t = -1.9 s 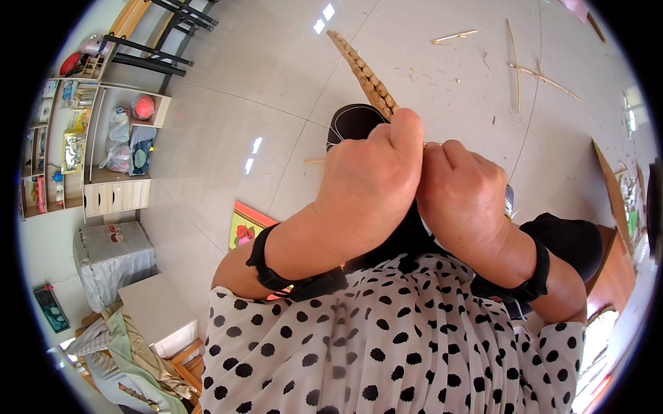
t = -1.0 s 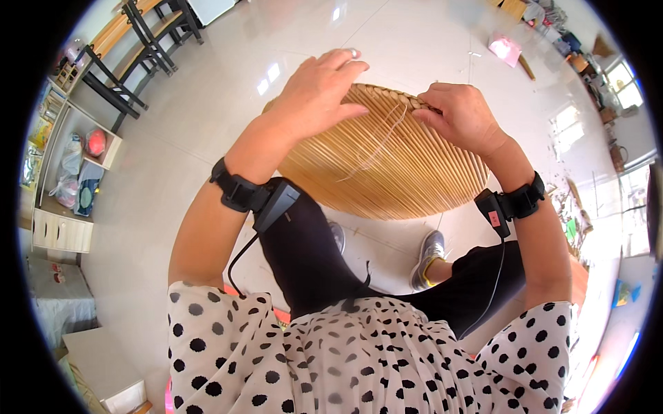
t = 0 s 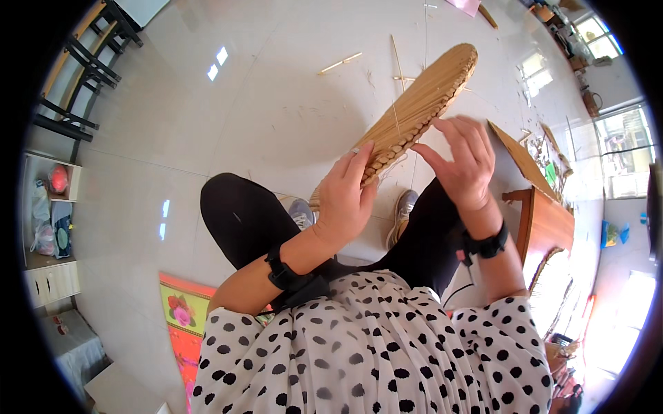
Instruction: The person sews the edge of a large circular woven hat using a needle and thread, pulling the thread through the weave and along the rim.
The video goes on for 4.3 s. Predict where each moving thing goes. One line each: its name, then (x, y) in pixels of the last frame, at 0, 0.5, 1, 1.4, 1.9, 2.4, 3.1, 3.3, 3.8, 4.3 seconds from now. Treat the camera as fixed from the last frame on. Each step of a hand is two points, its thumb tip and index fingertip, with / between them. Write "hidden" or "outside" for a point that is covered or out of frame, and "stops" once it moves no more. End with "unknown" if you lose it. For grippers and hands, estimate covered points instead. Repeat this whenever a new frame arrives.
round woven straw hat: (406, 119) (416, 140) (410, 145) (400, 141) (404, 138) (393, 122) (391, 133) (388, 136) (390, 128) (399, 136)
needle with white thread: (396, 116) (396, 116) (410, 188) (410, 182) (409, 174) (404, 174) (397, 174) (397, 176) hidden hidden
left hand: (372, 181)/(369, 146) (408, 233)/(411, 194) (413, 198)/(413, 201) (405, 184)/(403, 191) (407, 183)/(406, 191) (412, 184)/(404, 195) (407, 184)/(402, 188) (406, 183)/(403, 188) (407, 183)/(404, 186) (252, 142)/(272, 136)
right hand: (420, 143)/(436, 121) (442, 182)/(443, 170) (428, 192)/(430, 185) (417, 182)/(428, 165) (429, 177)/(434, 168) (419, 182)/(429, 165) (416, 175)/(425, 160) (413, 177)/(423, 161) (419, 173)/(422, 166) (436, 163)/(444, 164)

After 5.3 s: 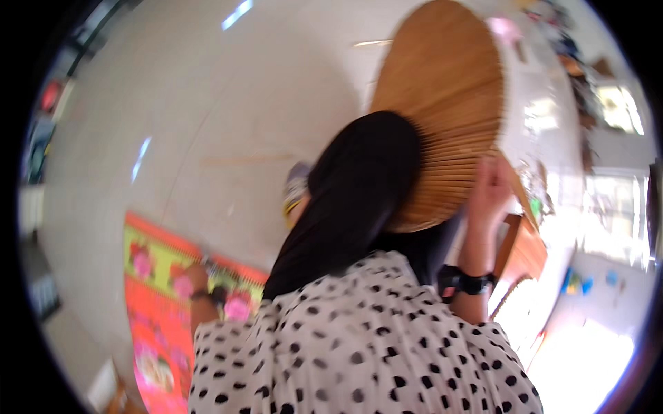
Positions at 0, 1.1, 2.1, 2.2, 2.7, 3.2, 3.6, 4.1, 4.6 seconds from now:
round woven straw hat: (445, 114) (458, 117) (467, 109) (467, 106) (474, 100) (467, 109) (461, 132) (455, 130) (456, 136)
needle with white thread: hidden (464, 164) hidden hidden hidden hidden (451, 157) (437, 179) (437, 179)
small white cloth: hidden (195, 193) (452, 180) (452, 180) (462, 169) (465, 161) (448, 120) (232, 202) hidden
left hand: (201, 268)/(196, 267) (200, 205)/(200, 195) (456, 184)/(455, 180) (455, 182)/(454, 179) (461, 173)/(461, 171) (456, 157)/(452, 161) (431, 104)/(434, 108) (210, 197)/(209, 202) (258, 164)/(259, 143)
right hand: (479, 160)/(485, 159) (482, 173)/(486, 168) (473, 169)/(481, 158) (471, 172)/(479, 161) (477, 168)/(483, 159) (477, 162)/(478, 157) (480, 161)/(483, 157) (484, 161)/(486, 156) (478, 160)/(485, 153)

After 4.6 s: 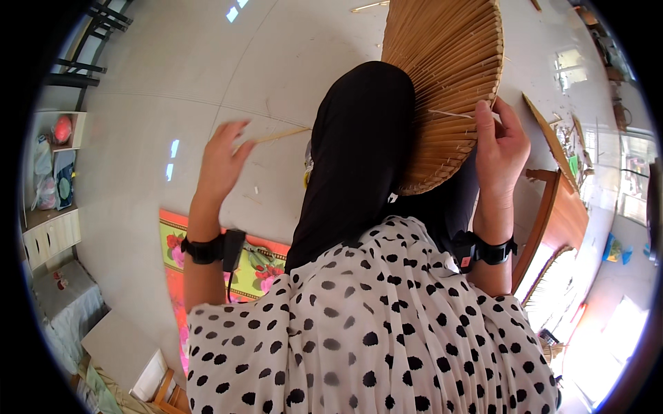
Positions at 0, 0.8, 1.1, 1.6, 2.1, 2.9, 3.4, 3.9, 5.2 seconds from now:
round woven straw hat: (448, 81) (449, 66) (434, 47) (436, 51) (449, 56) (446, 54) (450, 51) (436, 46) (423, 47)
needle with white thread: (451, 114) (437, 111) (310, 68) (384, 120) (343, 93) (342, 112) (398, 127) (420, 106) (368, 89)
left hand: (252, 147)/(249, 127) (430, 109)/(432, 106) (186, 28)/(181, 23) (368, 121)/(375, 88) (302, 64)/(305, 57) (290, 100)/(287, 65) (400, 118)/(396, 130) (437, 77)/(409, 105) (380, 43)/(364, 83)
right hand: (477, 103)/(486, 96) (437, 131)/(460, 104) (428, 133)/(451, 106) (424, 141)/(450, 110) (430, 147)/(465, 110) (427, 145)/(458, 125) (431, 147)/(457, 125) (423, 147)/(446, 144) (424, 191)/(442, 172)

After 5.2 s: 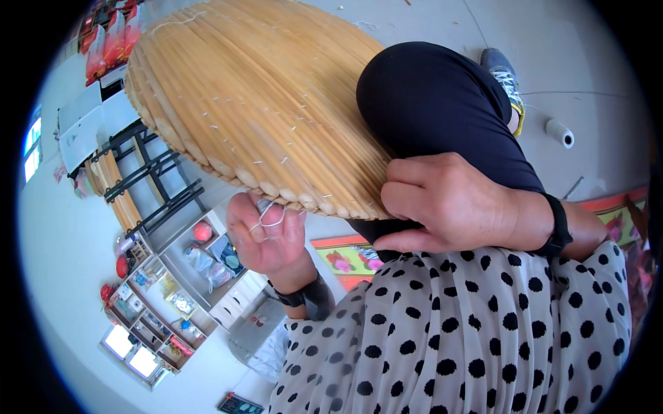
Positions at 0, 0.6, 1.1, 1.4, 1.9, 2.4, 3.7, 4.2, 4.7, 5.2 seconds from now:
round woven straw hat: (264, 103) (257, 112) (251, 129) (252, 140) (267, 134) (268, 135) (270, 135) (276, 134) (265, 142) (312, 85)
needle with white thread: (268, 216) (289, 209) (279, 239) (279, 239) (279, 239) (279, 239) (279, 239) (279, 239) (290, 213) (308, 174)
left hand: (219, 231)/(253, 235) (253, 224)/(272, 234) (276, 153)/(248, 141) (234, 176)/(209, 157) (231, 194)/(205, 172) (231, 196)/(208, 174) (234, 191)/(208, 171) (238, 194)/(213, 174) (301, 192)/(258, 178) (348, 140)/(306, 107)
right hand: (392, 245)/(408, 209) (350, 201)/(359, 197) (356, 226)/(357, 209) (363, 225)/(345, 202) (379, 223)/(374, 204) (381, 215)/(370, 197) (391, 227)/(387, 211) (403, 231)/(407, 216) (370, 224)/(353, 192) (377, 159)/(379, 123)

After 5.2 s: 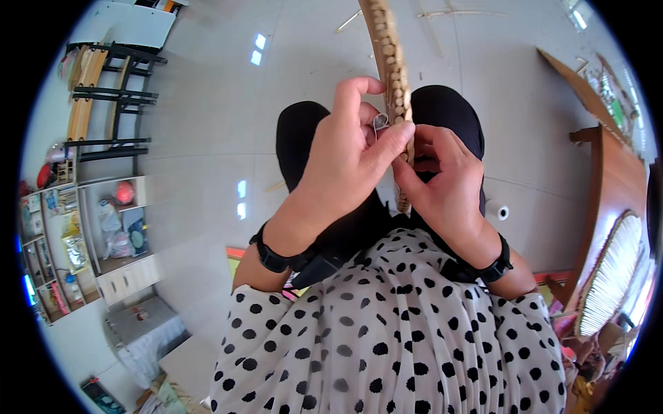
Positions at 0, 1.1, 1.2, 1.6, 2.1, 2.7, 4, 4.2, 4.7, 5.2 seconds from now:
round woven straw hat: (392, 83) (411, 79) (407, 79) (405, 76) (405, 75) (407, 72) (420, 88) stops
needle with white thread: (379, 124) (257, 130) (241, 159) (230, 202) (322, 149) (249, 150) (301, 163) (319, 152) (316, 154) (325, 152)
left hand: (398, 127)/(376, 93) (233, 131)/(233, 103) (196, 166)/(195, 138) (223, 198)/(229, 173) (282, 157)/(287, 147) (117, 204)/(110, 206) (286, 167)/(291, 147) (290, 156)/(294, 144) (297, 152)/(297, 148) (303, 170)/(304, 167)
right hand: (396, 158)/(412, 133) (446, 145)/(455, 129) (445, 145)/(453, 130) (449, 141)/(457, 125) (454, 137)/(461, 122) (452, 140)/(459, 124) (446, 137)/(457, 122) stops

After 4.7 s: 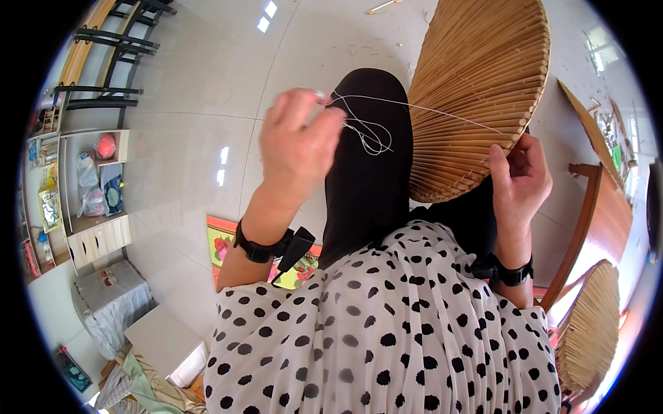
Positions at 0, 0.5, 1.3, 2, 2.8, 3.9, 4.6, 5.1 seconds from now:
round woven straw hat: (479, 95) (481, 93) (477, 75) (470, 92) (480, 83) (467, 81) (410, 56) (420, 47)
needle with white thread: (365, 129) (367, 129) (253, 101) (476, 138) (485, 123) (475, 128) (385, 158) (368, 164)
left hand: (333, 122)/(336, 118) (332, 144)/(334, 141) (173, 81)/(183, 67) (462, 143)/(464, 136) (456, 130)/(466, 117) (443, 137)/(457, 126) (370, 157)/(386, 146) (354, 157)/(364, 150)
right hand: (493, 146)/(506, 137) (493, 145)/(506, 137) (490, 149)/(502, 137) (494, 154)/(509, 137) (490, 149)/(514, 134) (487, 149)/(506, 130) (425, 162)/(447, 122) (428, 160)/(447, 112)

